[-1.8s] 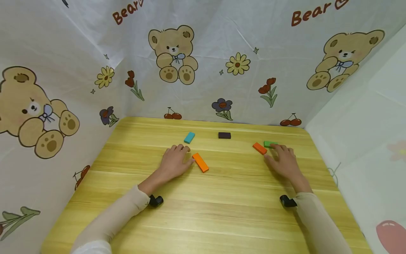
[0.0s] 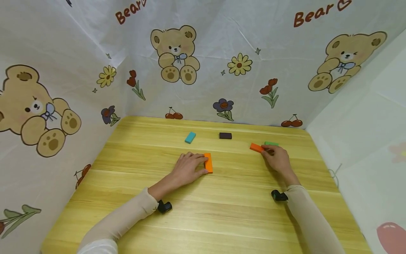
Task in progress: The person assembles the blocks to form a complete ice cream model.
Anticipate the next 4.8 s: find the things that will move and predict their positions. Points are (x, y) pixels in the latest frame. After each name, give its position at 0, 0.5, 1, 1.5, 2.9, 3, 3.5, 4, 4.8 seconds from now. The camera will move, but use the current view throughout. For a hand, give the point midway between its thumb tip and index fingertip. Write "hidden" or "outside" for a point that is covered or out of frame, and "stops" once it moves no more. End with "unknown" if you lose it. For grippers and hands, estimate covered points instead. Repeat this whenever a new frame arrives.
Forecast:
long orange block: (208, 163) (212, 164) (215, 165) (220, 168) (228, 170) stops
short red-orange block: (257, 148) (253, 147) (249, 147) (244, 146) (227, 145) stops
left hand: (211, 166) (214, 166) (218, 167) (223, 170) (231, 173) (230, 173) (223, 147) (224, 143) (225, 146)
right hand: (265, 149) (261, 147) (257, 146) (252, 145) (235, 144) stops

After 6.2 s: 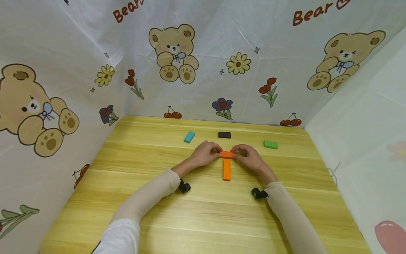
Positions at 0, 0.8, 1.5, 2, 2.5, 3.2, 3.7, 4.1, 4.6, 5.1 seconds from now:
green block: (270, 145) (270, 145) (270, 145) (270, 144) (269, 144) (262, 143) (258, 144) (253, 144) (247, 143) (241, 142)
left hand: (224, 153) (224, 155) (231, 168) stops
right hand: (234, 154) (235, 156) (265, 142) (278, 141) (278, 142) (270, 141) (265, 141) (261, 141) (254, 141) (249, 140)

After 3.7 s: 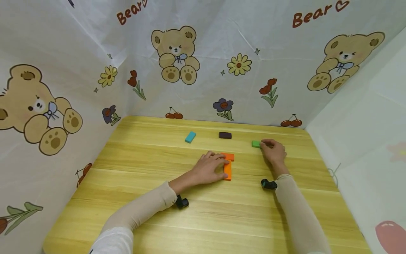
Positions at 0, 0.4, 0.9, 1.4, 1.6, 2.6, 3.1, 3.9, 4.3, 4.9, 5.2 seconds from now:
green block: (258, 144) (253, 145) (248, 143) (242, 143) (242, 143) (233, 142) (228, 142) (226, 142) (226, 142) (225, 145) (225, 147)
right hand: (266, 142) (261, 142) (255, 141) (249, 140) (248, 140) (240, 140) (234, 140) (232, 139) (232, 140) (232, 143) (232, 145)

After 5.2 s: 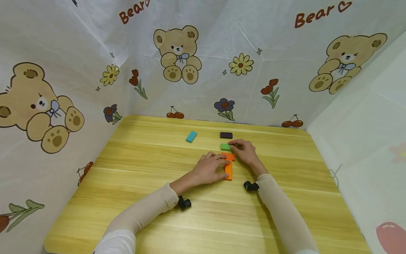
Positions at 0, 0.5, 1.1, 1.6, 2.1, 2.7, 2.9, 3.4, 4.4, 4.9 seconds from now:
right hand: (233, 145) (233, 147) (233, 149) (232, 149) (233, 146) (237, 133) (236, 131) (232, 132) (233, 137) (233, 140)

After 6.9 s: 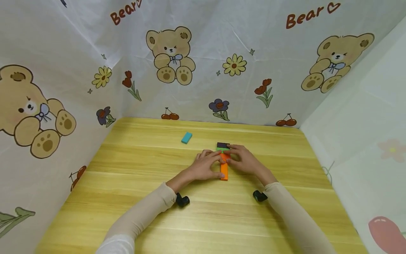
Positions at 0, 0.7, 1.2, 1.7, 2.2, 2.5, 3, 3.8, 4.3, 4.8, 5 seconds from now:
turquoise block: (187, 138) (187, 138) (188, 137) (187, 137) (187, 136) (187, 137) (191, 137) (200, 136) (204, 135) (208, 134) (210, 134)
left hand: (227, 172) (225, 167) (191, 140) (187, 140) (186, 138) (185, 136) (190, 137) (198, 135) (203, 135) (207, 134) (209, 134)

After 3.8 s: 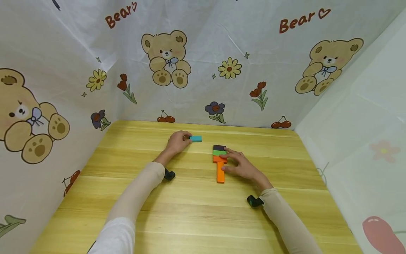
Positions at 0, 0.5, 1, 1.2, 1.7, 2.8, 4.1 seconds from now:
turquoise block: (196, 138) (200, 138) (205, 137) (206, 137) (211, 137) (220, 138) (220, 141)
left hand: (194, 138) (199, 137) (203, 137) (205, 137) (210, 137) (219, 138) (219, 138)

